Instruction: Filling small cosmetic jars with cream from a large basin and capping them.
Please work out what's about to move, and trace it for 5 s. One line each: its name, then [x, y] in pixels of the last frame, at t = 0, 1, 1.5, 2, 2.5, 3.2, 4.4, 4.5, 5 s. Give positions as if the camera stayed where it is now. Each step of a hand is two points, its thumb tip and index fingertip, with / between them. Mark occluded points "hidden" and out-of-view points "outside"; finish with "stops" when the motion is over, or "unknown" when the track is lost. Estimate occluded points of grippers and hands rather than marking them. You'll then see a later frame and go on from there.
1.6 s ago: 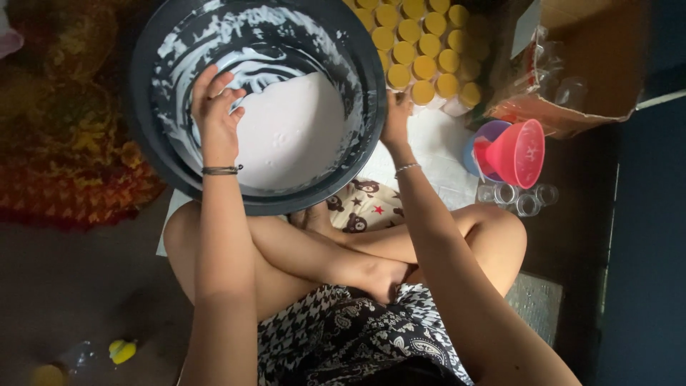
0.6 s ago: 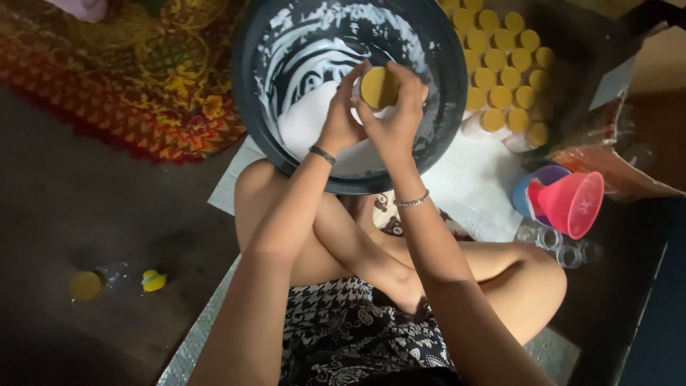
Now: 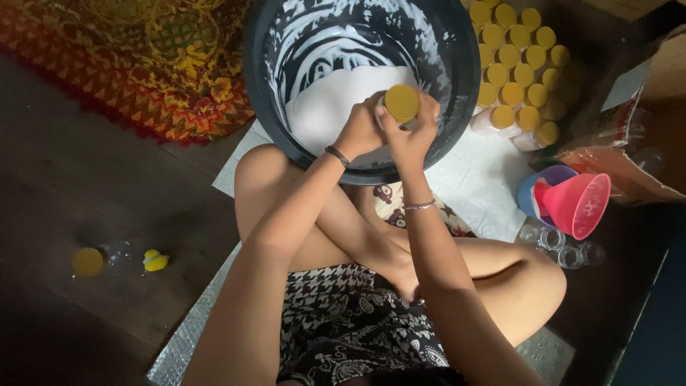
small clear jar of cream: [397, 107] [396, 112] [397, 111] [401, 119] [397, 113] [397, 121] [404, 135] [402, 137] [390, 118]
gold screw lid: [402, 103] [406, 107] [409, 103] [416, 116] [413, 106] [413, 119] [422, 124] [418, 126] [445, 110]
left hand: [395, 128]/[391, 92] [401, 134]/[394, 100] [404, 132]/[391, 93] [404, 143]/[402, 105] [404, 130]/[386, 97] [401, 143]/[398, 107] [399, 161]/[404, 129] [397, 161]/[403, 128] [387, 149]/[391, 113]
right hand: [378, 105]/[403, 93] [407, 129]/[411, 72] [389, 104]/[419, 90] [414, 135]/[402, 104] [393, 101]/[431, 82] [409, 138]/[401, 105] [401, 132]/[418, 113] [399, 139]/[413, 112] [424, 130]/[447, 85]

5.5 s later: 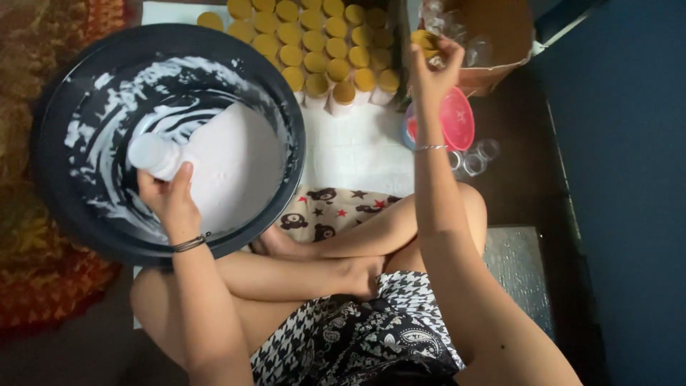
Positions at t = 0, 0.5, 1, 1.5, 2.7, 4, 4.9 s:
small clear jar of cream: [158, 157] [182, 148] [199, 145] [190, 154] [230, 165] [231, 159] [189, 157]
white inner jar seal: [148, 151] [175, 142] [198, 138] [192, 141] [233, 154] [219, 135] hidden
left hand: [189, 171]/[159, 150] [210, 166]/[187, 152] [222, 165]/[182, 139] [227, 168]/[188, 136] [248, 181]/[234, 148] [243, 186]/[226, 149] [202, 179]/[177, 139]
right hand: [413, 48]/[438, 42] [456, 63]/[469, 47] [240, 109]/[228, 102] [206, 152]/[196, 149] [239, 166]/[231, 157] [233, 149]/[236, 145] [480, 33]/[473, 43]

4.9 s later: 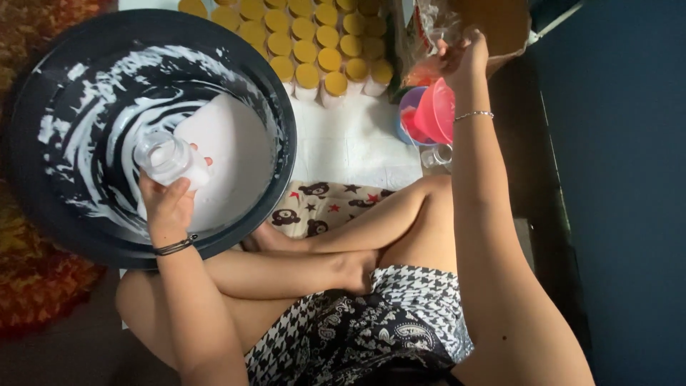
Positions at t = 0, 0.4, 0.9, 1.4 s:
small clear jar of cream: [174, 162] [156, 154] [146, 154] [123, 161]
left hand: [188, 184]/[161, 143] [164, 178]/[149, 144] [132, 177]/[152, 143] [99, 177]/[126, 140]
right hand: [473, 31]/[466, 41] [417, 90]/[421, 95] [418, 140]/[417, 143] [428, 140]/[424, 145]

